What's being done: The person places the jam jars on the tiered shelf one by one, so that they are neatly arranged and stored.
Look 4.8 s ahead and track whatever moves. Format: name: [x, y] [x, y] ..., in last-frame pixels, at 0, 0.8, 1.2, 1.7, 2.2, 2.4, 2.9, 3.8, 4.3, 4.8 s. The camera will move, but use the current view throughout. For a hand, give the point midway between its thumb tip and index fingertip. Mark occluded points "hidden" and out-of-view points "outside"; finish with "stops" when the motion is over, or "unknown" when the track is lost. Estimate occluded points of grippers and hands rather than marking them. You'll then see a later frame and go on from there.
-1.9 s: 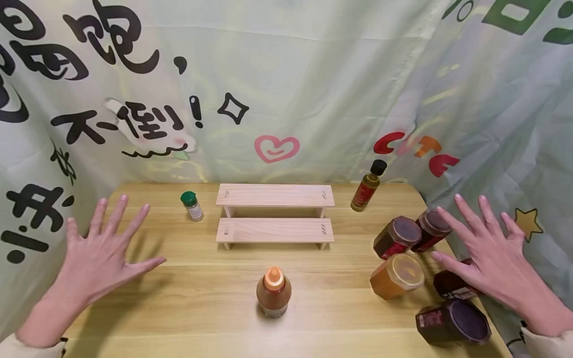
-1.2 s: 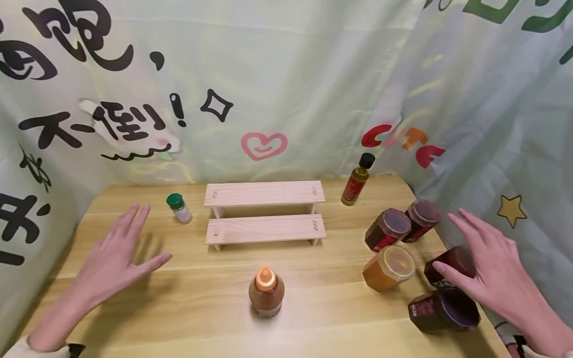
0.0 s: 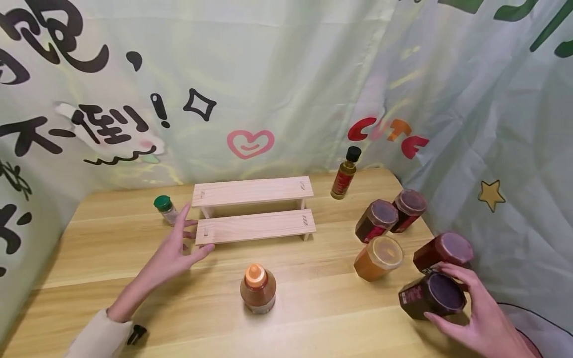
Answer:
dark purple jam jar: [432, 296] [432, 293] [433, 290] [449, 274] [454, 250] [452, 240] [422, 213] [332, 193] [286, 179] [254, 174]
left hand: [204, 223] [212, 217] stops
right hand: [440, 294] [442, 294] [446, 288] [460, 272] [467, 247] [464, 234] [431, 208] [337, 186] [288, 171] [253, 166]

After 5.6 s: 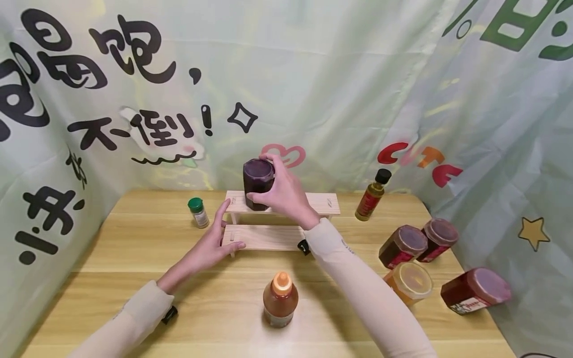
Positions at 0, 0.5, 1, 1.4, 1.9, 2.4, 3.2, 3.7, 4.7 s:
right hand: [258, 176] [256, 176] [260, 179] [275, 179] [310, 186] [354, 203] [410, 255] [416, 278] [416, 285]

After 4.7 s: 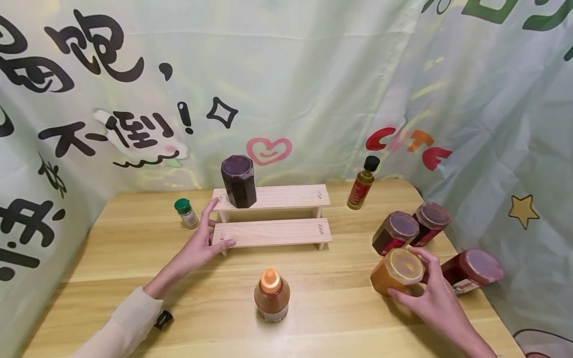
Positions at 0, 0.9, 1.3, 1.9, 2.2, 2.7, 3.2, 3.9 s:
orange jam jar: [397, 272] [384, 260] [377, 243] [360, 212] [347, 201] [325, 188] [309, 182] [295, 180]
right hand: [407, 273] [394, 257] [387, 240] [371, 208] [357, 195] [332, 182] [315, 175] [300, 175]

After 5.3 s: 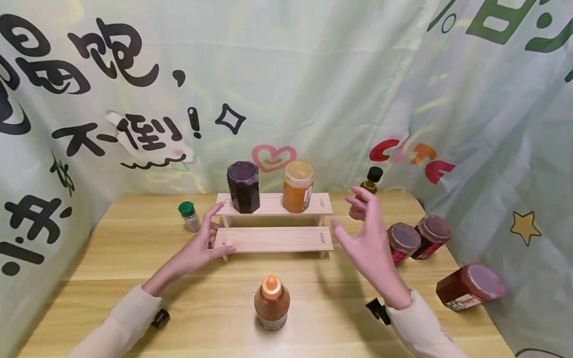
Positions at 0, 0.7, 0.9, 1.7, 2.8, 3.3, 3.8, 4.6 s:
red jam jar with white label: [470, 287] [470, 287] [470, 287] [470, 287] [473, 286] [472, 288] [474, 289] [428, 275]
right hand: [349, 205] [425, 241] [441, 248] [472, 274] [484, 281] [487, 281] [489, 281] [441, 271]

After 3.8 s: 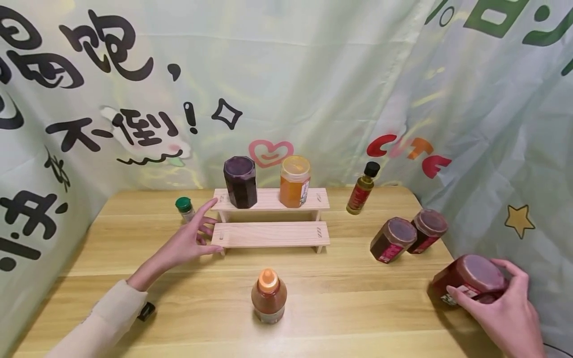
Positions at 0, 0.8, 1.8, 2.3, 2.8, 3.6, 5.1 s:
red jam jar with white label: [468, 281] [424, 268] [351, 237] [308, 230] [273, 227] [249, 224] [240, 222]
right hand: [483, 274] [436, 264] [360, 233] [312, 227] [277, 224] [252, 220] [263, 222]

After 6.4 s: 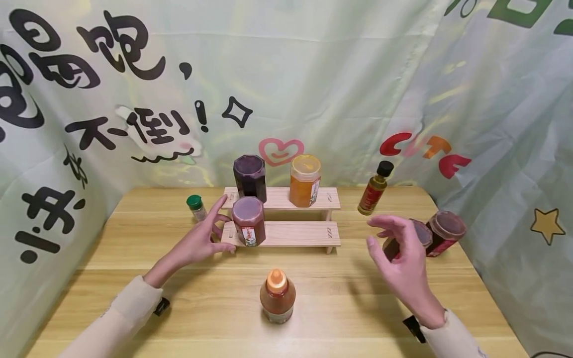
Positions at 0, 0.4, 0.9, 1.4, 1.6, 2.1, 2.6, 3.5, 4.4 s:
brown jam jar with pink label: [406, 242] [406, 242] [406, 242] [406, 242] [406, 242] [406, 243] [405, 243] [403, 244] [374, 233]
right hand: [380, 229] [419, 233] [437, 244] [428, 243] [421, 244] [417, 237] [417, 237] [417, 239] [387, 227]

